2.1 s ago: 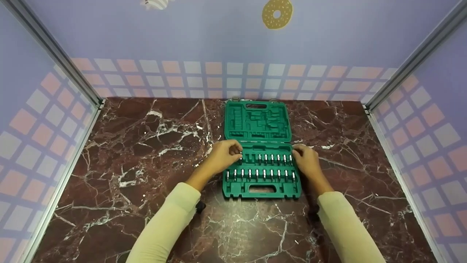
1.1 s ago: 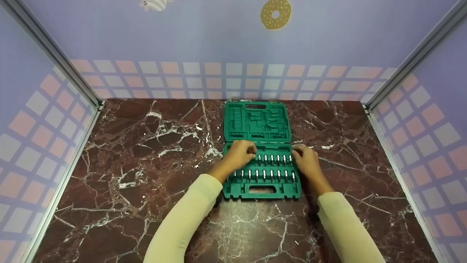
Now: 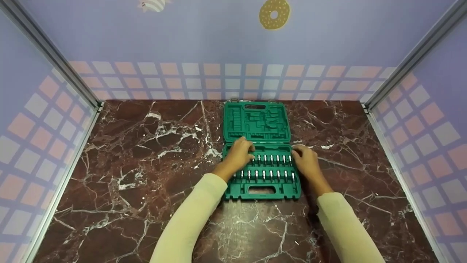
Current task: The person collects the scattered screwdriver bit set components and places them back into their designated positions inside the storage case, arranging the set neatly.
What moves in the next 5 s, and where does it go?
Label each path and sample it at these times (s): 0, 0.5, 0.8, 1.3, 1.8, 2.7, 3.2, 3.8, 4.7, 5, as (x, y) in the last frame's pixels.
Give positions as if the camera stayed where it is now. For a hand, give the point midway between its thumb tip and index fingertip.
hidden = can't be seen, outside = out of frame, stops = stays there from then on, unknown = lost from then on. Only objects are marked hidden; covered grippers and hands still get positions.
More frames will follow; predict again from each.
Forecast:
silver screwdriver bit socket: hidden hidden hidden hidden hidden hidden hidden (219, 162) (227, 155) (235, 154)
left hand: (253, 151) (252, 150) (252, 150) (234, 147) (220, 154) (218, 161) (219, 163) (218, 162) (226, 154) (234, 151)

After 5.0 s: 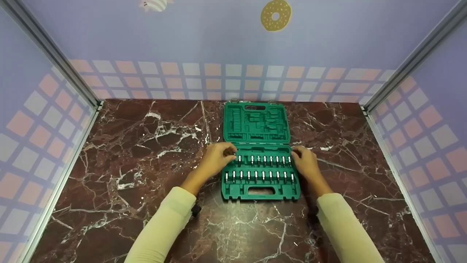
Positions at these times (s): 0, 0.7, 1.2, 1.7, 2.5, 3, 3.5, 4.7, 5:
silver screwdriver bit socket: (235, 154) (246, 154) (247, 157) stops
left hand: (234, 152) (246, 151) (249, 155) (247, 152) (246, 151) (247, 151) (241, 128) (224, 124) (224, 123)
right hand: (289, 147) (289, 147) (289, 147) (289, 147) (288, 147) (289, 146) (285, 131) (287, 128) (289, 126)

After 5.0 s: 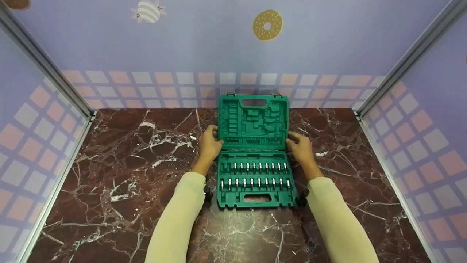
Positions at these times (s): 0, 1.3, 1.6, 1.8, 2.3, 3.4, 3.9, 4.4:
green plastic tool case: (255, 151) (257, 159) (258, 161) (257, 161) (254, 158) (251, 153) stops
left hand: (219, 131) (218, 130) (218, 133) (218, 133) (210, 137) (213, 144) stops
right hand: (284, 133) (293, 128) (296, 133) (296, 135) (291, 138) (289, 144) (287, 148) (288, 150)

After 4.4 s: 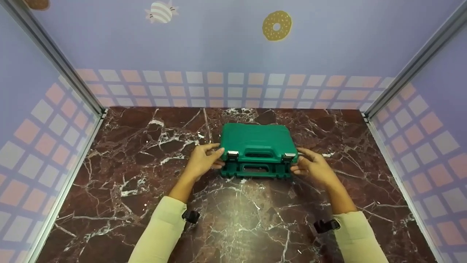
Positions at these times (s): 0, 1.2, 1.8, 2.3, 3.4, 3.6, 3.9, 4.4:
left hand: (221, 143) (225, 160) (224, 163) (226, 162) (229, 160) stops
right hand: (295, 150) (287, 163) (286, 165) (286, 164) (278, 164) stops

